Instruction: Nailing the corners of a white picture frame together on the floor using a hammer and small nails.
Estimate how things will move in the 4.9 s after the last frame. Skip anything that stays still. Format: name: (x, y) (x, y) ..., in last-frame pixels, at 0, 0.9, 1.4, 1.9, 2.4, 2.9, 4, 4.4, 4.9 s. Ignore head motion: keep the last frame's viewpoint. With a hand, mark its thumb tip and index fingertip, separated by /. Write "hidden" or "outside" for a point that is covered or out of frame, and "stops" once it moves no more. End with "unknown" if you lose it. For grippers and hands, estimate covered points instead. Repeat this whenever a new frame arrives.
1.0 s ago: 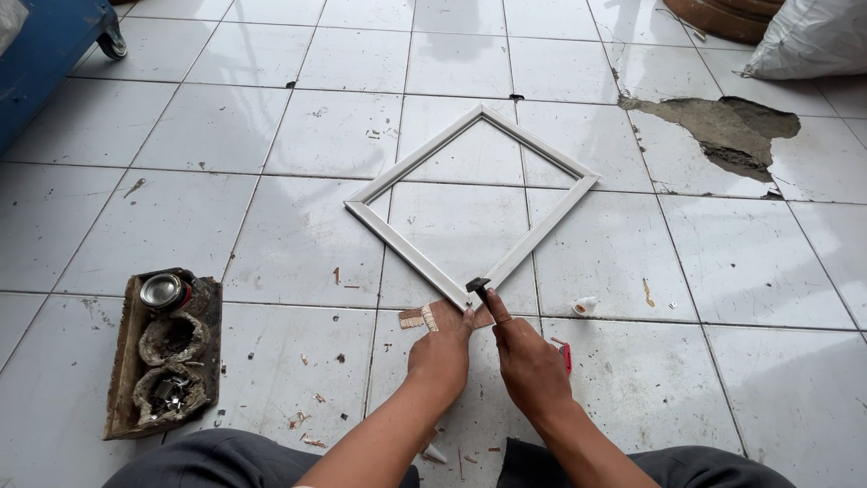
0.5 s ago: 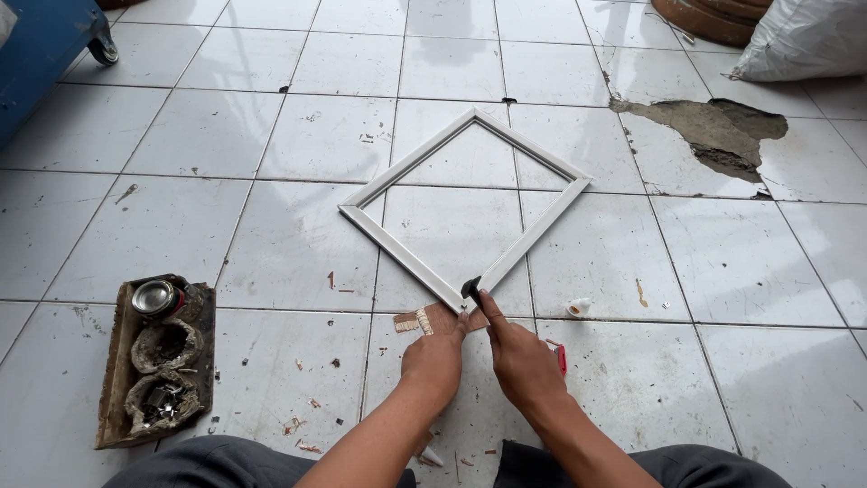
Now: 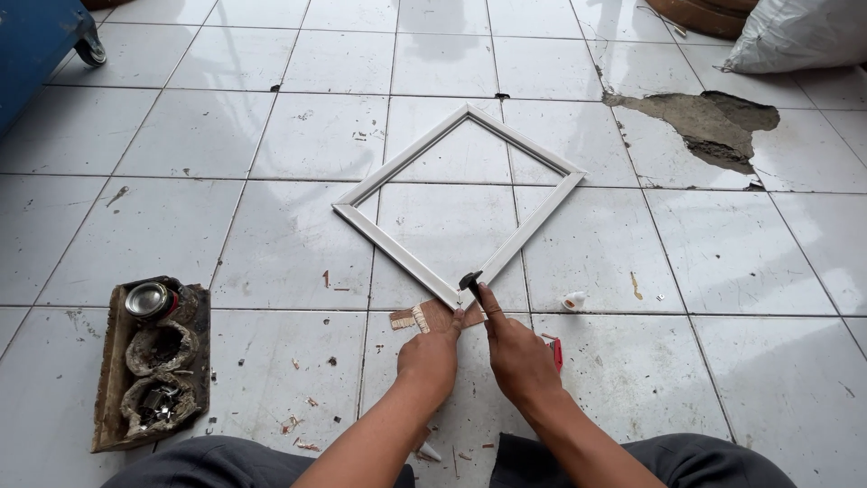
hammer with wooden handle: (484, 301) (470, 354) (489, 400) (489, 400) (489, 400) (489, 400) (489, 400) (489, 400) (458, 376)
small metal nail: hidden hidden (473, 331) (466, 311) (474, 289) hidden (462, 302) stops
left hand: (435, 358)/(462, 308) (426, 300)/(432, 289) (453, 316)/(460, 321) (451, 289)/(457, 291) (433, 350)/(448, 298) (445, 348)/(448, 296) (445, 348)/(448, 302) (444, 347)/(449, 301) (437, 340)/(444, 292)
right hand: (492, 326)/(480, 283) (460, 346)/(476, 381) (457, 354)/(447, 341) (470, 311)/(468, 311) (476, 288)/(472, 282) (457, 305)/(456, 300) (466, 304)/(464, 298) (469, 303)/(466, 297) (447, 398)/(469, 370)

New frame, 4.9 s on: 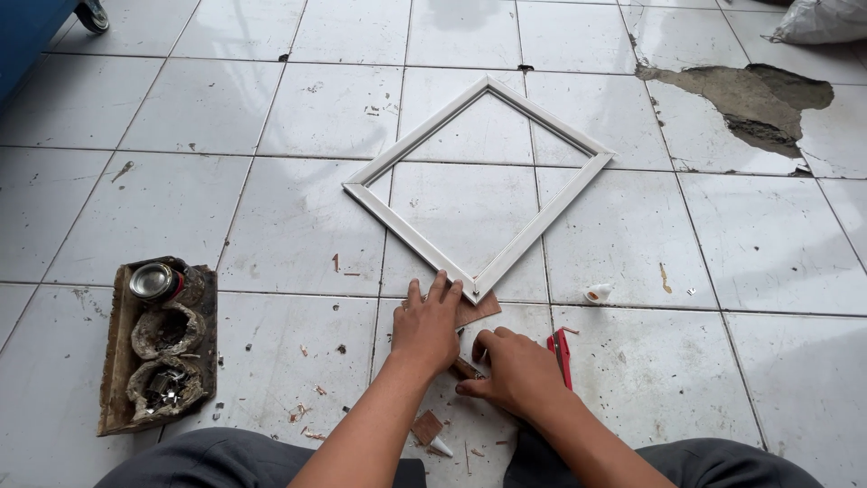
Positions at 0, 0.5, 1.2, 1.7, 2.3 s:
hammer with wooden handle: (470, 373) (513, 305) (488, 300) stops
left hand: (448, 332)/(457, 281) (440, 328)/(464, 284) (430, 329)/(465, 283) (441, 330)/(464, 291) (441, 326)/(463, 289)
right hand: (457, 393)/(481, 364) (514, 321)/(514, 277) (500, 316)/(488, 277) (496, 323)/(485, 282) (497, 325)/(489, 288)

